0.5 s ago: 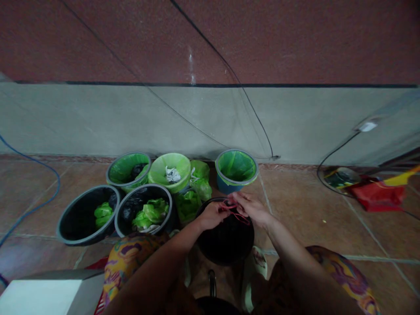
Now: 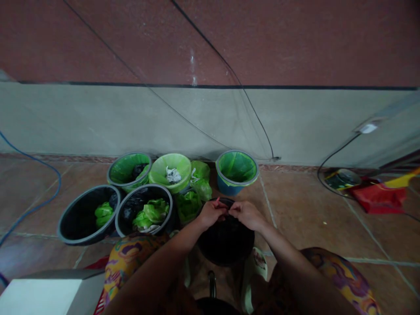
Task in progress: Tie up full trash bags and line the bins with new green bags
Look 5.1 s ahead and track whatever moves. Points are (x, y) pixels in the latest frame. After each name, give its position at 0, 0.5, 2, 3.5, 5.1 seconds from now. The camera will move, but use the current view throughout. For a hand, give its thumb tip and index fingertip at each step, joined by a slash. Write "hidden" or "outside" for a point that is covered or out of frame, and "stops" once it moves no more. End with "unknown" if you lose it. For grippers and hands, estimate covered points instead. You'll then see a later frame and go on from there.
black drawstring trash bag: (226, 230) (226, 230) (224, 234) (200, 146) (201, 169)
left hand: (228, 211)/(228, 210) (221, 213)/(228, 211) (221, 227)/(222, 228) (188, 152)/(188, 147) (186, 184)/(188, 187)
right hand: (230, 212)/(229, 216) (233, 212)/(227, 212) (229, 233)/(227, 220) (214, 132)/(209, 132) (199, 189)/(198, 186)

